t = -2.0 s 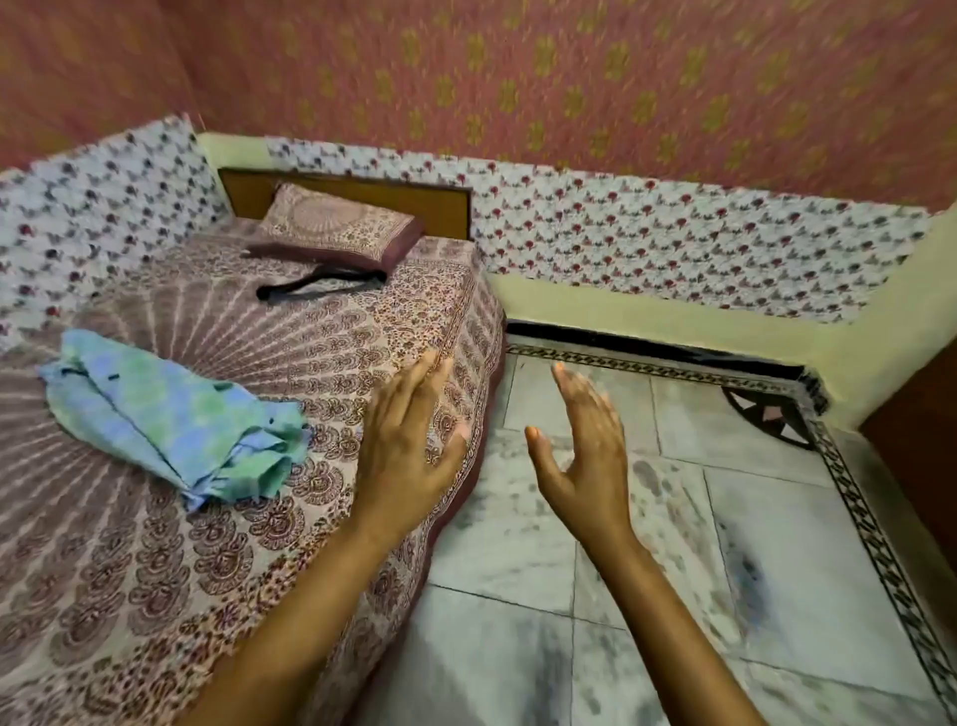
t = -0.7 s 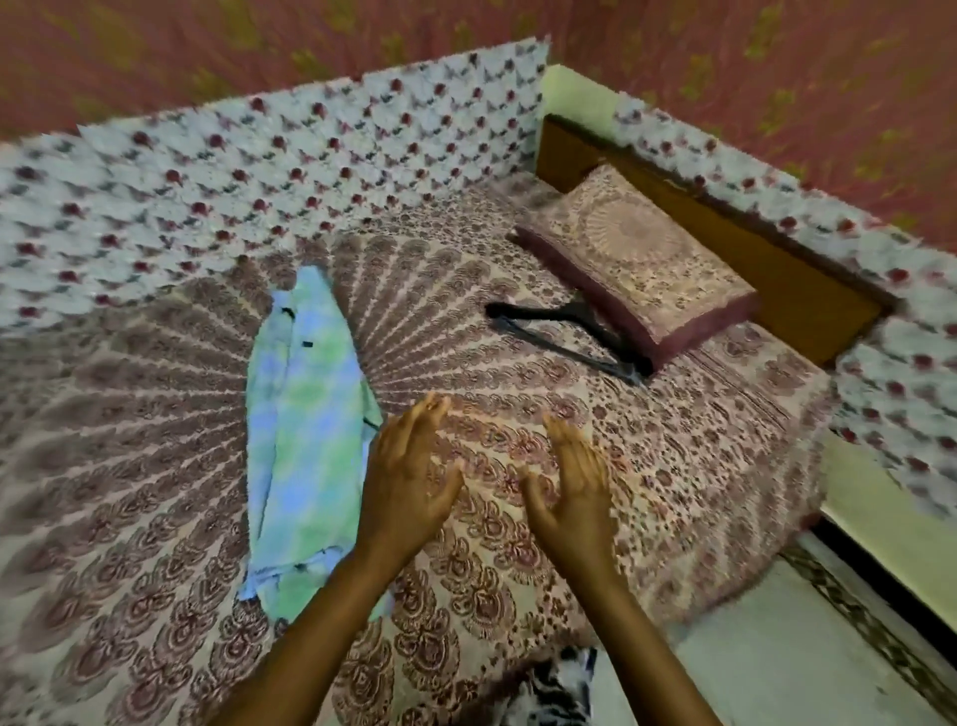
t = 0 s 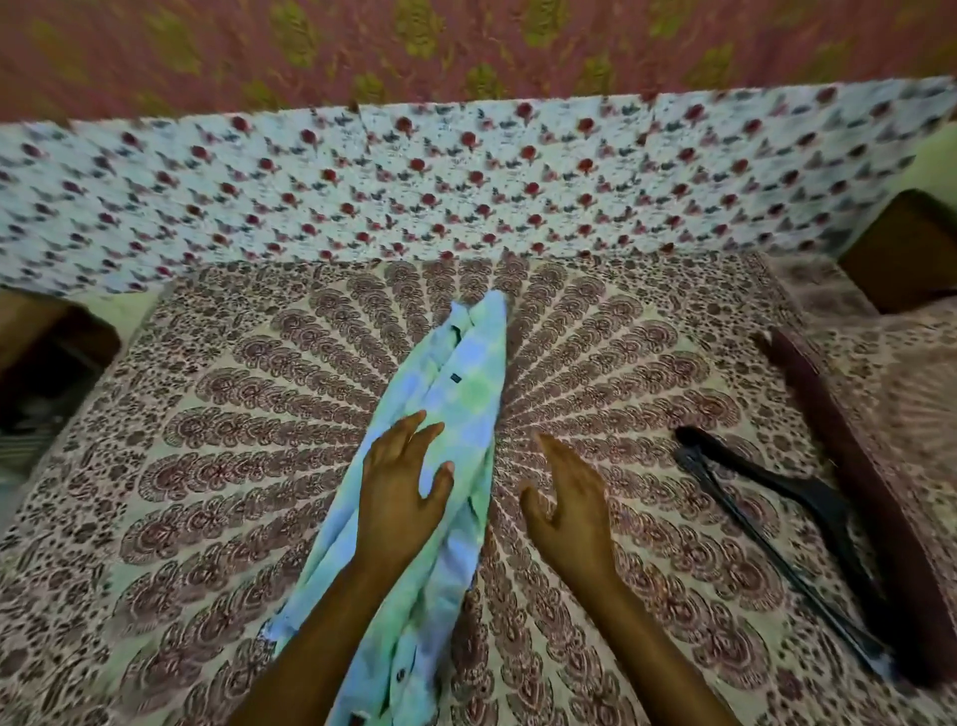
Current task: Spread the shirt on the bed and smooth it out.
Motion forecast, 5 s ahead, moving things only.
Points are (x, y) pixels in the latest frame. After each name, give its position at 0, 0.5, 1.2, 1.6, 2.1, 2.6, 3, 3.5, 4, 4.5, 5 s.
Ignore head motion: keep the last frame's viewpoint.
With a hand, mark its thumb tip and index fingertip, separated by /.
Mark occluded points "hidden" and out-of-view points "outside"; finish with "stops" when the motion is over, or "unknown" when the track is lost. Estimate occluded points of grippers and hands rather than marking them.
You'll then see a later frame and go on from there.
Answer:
green and blue plaid shirt: (434, 539) (434, 539) (452, 462) (452, 418) (436, 487) hidden hidden hidden (455, 407) (460, 499) (474, 513)
left hand: (448, 458)/(442, 429) (437, 354)/(438, 353) (449, 332)/(446, 332) (426, 290)/(430, 287) (415, 280)/(390, 318) unknown
right hand: (522, 476)/(534, 433) (471, 360)/(472, 345) (494, 334)/(499, 336) (516, 291)/(517, 286) (549, 286)/(552, 284) unknown

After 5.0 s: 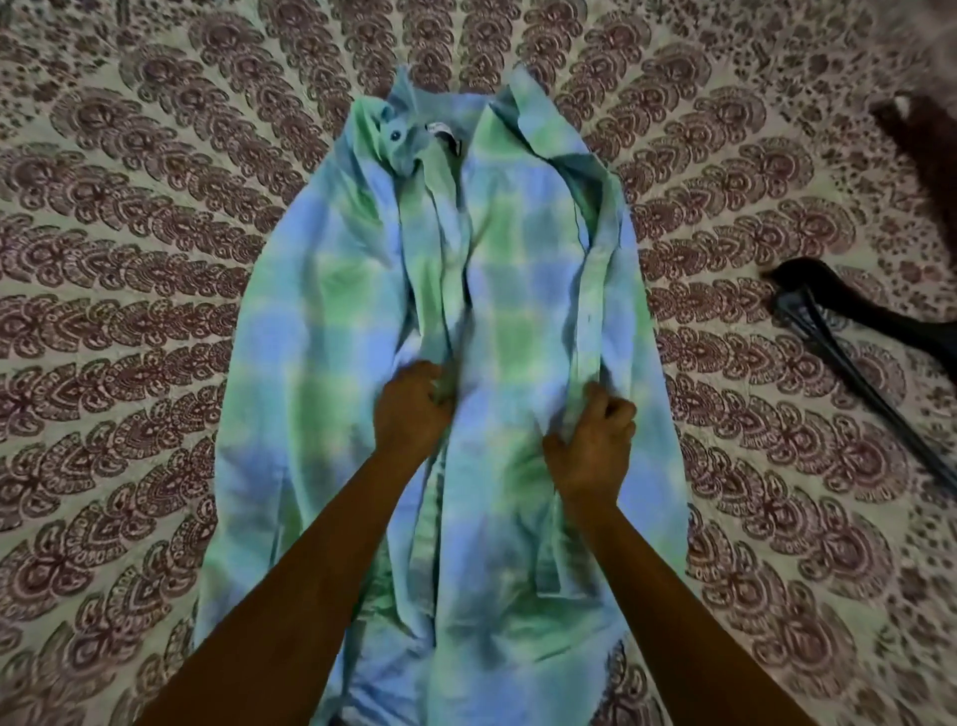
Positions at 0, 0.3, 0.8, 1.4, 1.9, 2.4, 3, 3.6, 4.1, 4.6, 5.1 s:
green and blue plaid shirt: (471, 412) (470, 406) (445, 408) (433, 409) (437, 383) (416, 380) (426, 408) (395, 444) (371, 463) (355, 457) (425, 395)
left hand: (458, 393)/(441, 382) (451, 410)/(437, 405) (338, 442)/(350, 427) (84, 374)/(80, 370) (202, 284)/(200, 296) (128, 281)/(110, 281) (151, 382)/(100, 360) (61, 647)/(74, 647) outside outside (147, 329)/(177, 318)
right hand: (554, 432)/(586, 395) (598, 439)/(591, 395) (485, 460)/(472, 432) (372, 249)/(373, 226) (304, 173)/(284, 159) (294, 182)/(288, 169) (245, 290)/(262, 269) (66, 648)/(97, 632) (72, 640)/(120, 616) (113, 585)/(121, 568) (288, 319)/(283, 308)

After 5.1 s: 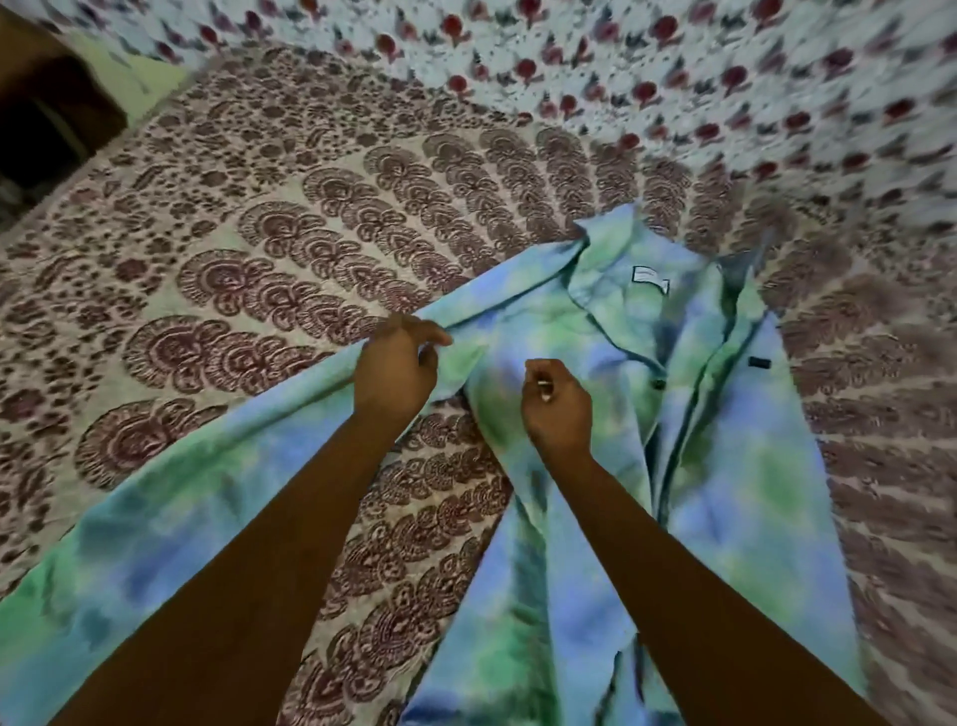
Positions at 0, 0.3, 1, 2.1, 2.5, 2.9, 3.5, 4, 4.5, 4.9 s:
green and blue plaid shirt: (643, 501) (626, 481) (567, 442) (623, 507) (605, 490) (615, 502) (601, 514) (603, 525) (593, 479) (568, 449)
left hand: (427, 344)/(445, 344) (494, 281)/(485, 252) (458, 238)/(458, 235) (407, 462)/(393, 455) (430, 621)/(365, 590) (376, 615)/(368, 626) (266, 704)/(281, 702) (398, 533)/(409, 520) (520, 312)/(522, 290) (528, 280)/(521, 253)
right hand: (533, 381)/(526, 369) (577, 289)/(581, 252) (537, 268)/(544, 242) (547, 590)/(566, 562) (638, 669)/(642, 636) (677, 698)/(678, 683) outside (602, 621)/(600, 627) (564, 345)/(563, 307) (579, 262)/(583, 238)

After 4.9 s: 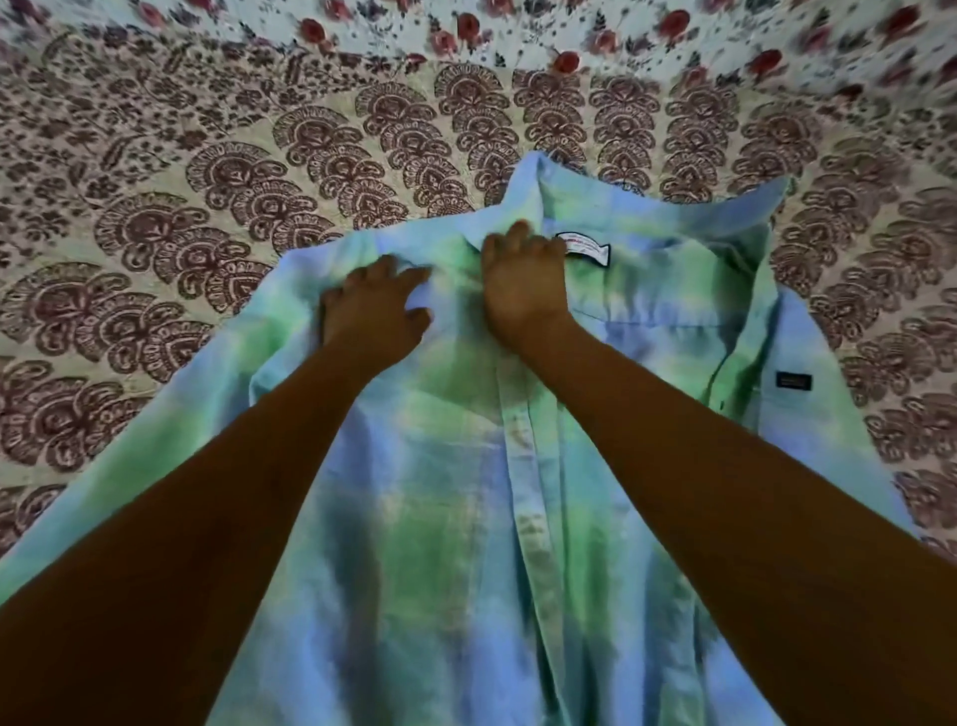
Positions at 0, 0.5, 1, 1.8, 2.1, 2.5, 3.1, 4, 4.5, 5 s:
green and blue plaid shirt: (523, 554) (569, 537) (569, 551) (611, 674) outside outside outside (641, 639) (606, 600) (664, 554)
left hand: (431, 309)/(421, 265) (435, 304)/(431, 259) (441, 308)/(430, 265) outside outside outside outside (673, 415)/(653, 414) (708, 345)/(712, 327) (787, 246)/(784, 226)
right hand: (501, 266)/(504, 227) (636, 205)/(643, 199) (592, 272)/(601, 242) outside outside outside outside outside/(951, 554) (883, 425)/(877, 436) outside

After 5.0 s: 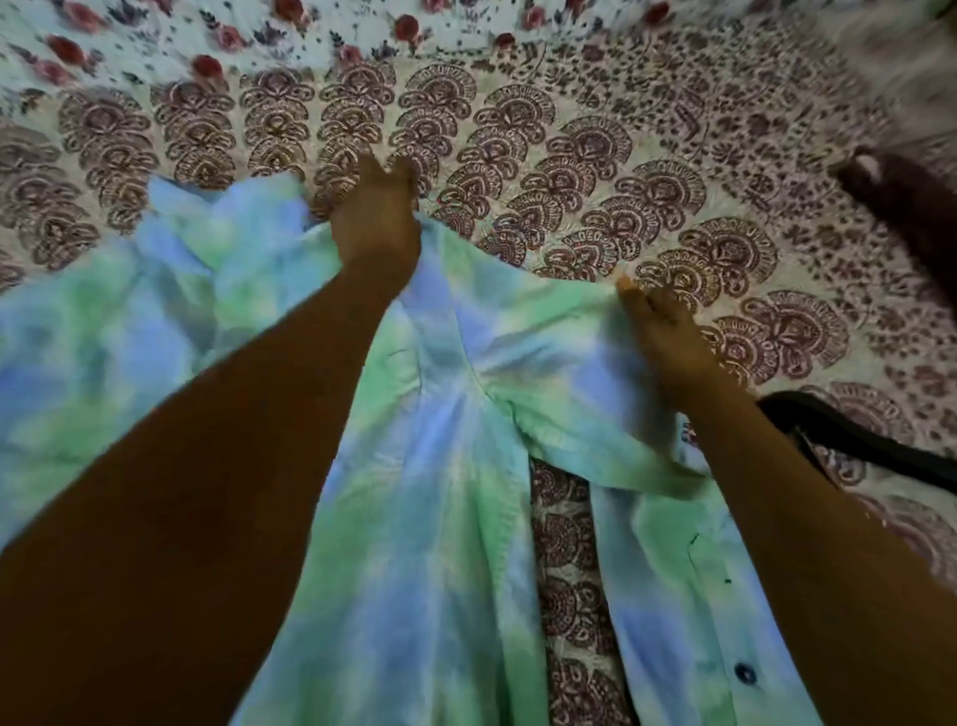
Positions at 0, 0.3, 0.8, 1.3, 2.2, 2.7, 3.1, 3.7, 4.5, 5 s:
green and blue plaid shirt: (329, 554) (326, 588) outside outside outside (174, 710) (231, 608) (246, 589) (298, 533) (300, 534)
left hand: (404, 216)/(403, 196) (491, 429)/(480, 395) (735, 572)/(720, 591) (569, 625)/(537, 542) outside outside outside outside outside outside
right hand: (615, 282)/(626, 315) (680, 468)/(683, 477) outside outside outside outside outside outside outside outside

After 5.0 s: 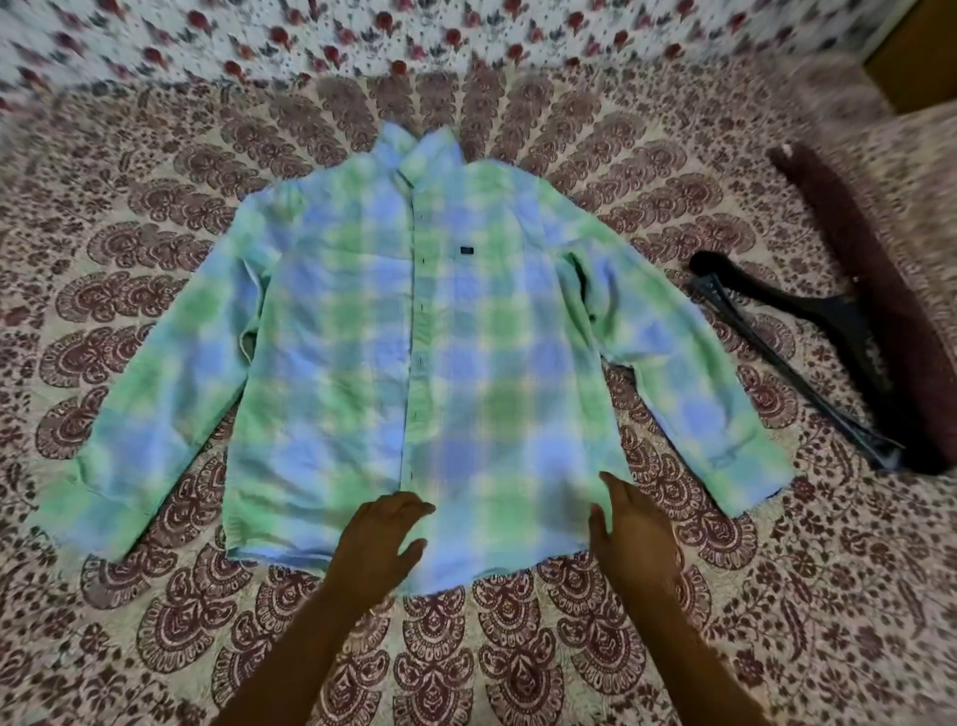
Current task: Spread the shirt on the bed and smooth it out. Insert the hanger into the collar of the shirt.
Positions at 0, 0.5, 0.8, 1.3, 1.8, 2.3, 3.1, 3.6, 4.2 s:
green and blue plaid shirt: (419, 367) (419, 367) (419, 367) (419, 367) (419, 367) (419, 367) (419, 367) (419, 367) (452, 370)
black clothes hanger: (815, 344) (815, 344) (815, 344) (815, 344) (804, 337) (774, 315) (328, 228) (287, 201) (281, 196)
left hand: (422, 542)/(431, 513) (483, 403)/(486, 382) (646, 381)/(642, 359) (811, 322)/(811, 302) (794, 299)/(801, 289) (762, 287)/(763, 267) (303, 214)/(286, 189) (269, 185)/(256, 191) (263, 179)/(243, 171)
right hand: (596, 516)/(604, 485) (643, 437)/(660, 413) (783, 416)/(788, 407) (871, 374)/(884, 350) (867, 391)/(872, 367) (853, 358)/(858, 335) (456, 245)/(487, 231) (433, 232)/(453, 219) (424, 196)/(435, 201)

